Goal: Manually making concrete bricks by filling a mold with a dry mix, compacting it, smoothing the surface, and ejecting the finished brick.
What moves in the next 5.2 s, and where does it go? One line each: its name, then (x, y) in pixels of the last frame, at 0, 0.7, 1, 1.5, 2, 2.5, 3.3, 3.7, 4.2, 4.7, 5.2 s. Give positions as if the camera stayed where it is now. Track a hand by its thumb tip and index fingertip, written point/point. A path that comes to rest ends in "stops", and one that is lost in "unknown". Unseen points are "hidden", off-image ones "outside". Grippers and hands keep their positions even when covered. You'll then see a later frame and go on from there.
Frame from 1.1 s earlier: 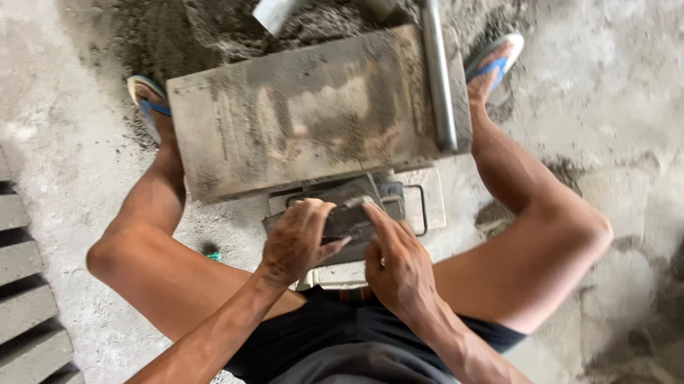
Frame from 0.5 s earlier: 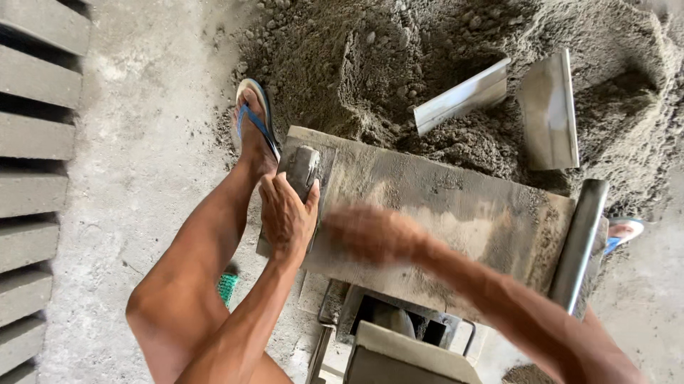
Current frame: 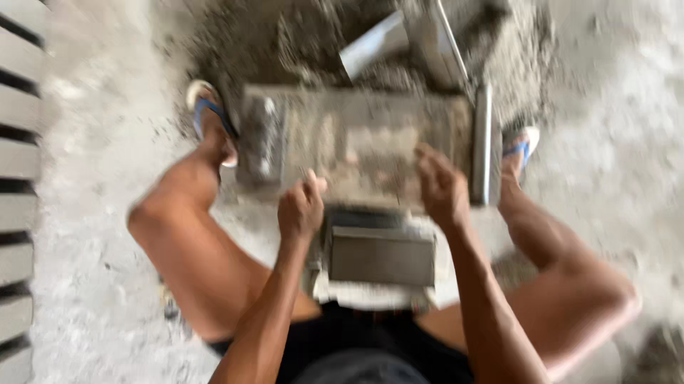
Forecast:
fresh concrete brick: (382, 259) (383, 240) (342, 102) hidden hidden hidden outside outside outside outside outside
black rectangular base plate: (382, 233) (380, 207) (247, 127) hidden hidden hidden outside outside outside outside hidden
left hand: (310, 174)/(317, 191) (314, 202)/(334, 217) (161, 61)/(240, 76) unknown
right hand: (418, 165)/(414, 152) (454, 222)/(450, 230) (421, 105)/(419, 56) unknown

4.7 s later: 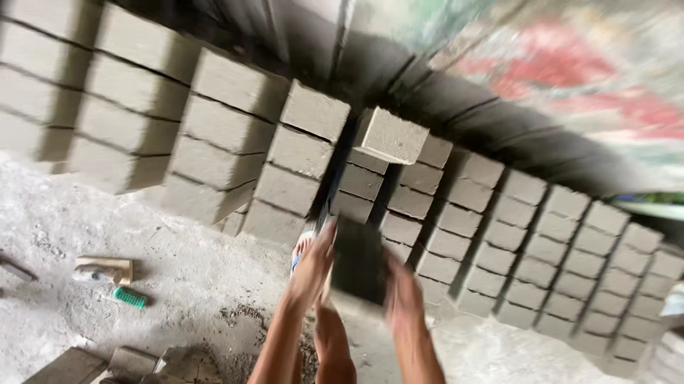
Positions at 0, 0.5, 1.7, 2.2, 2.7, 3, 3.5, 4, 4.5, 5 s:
black rectangular base plate: (359, 263) outside outside outside outside outside stops
left hand: (322, 237)/(331, 231) (104, 370)/(113, 358) outside outside outside outside outside outside/(125, 381) outside outside
right hand: (397, 271)/(385, 259) outside/(185, 333) outside outside outside outside outside outside outside outside

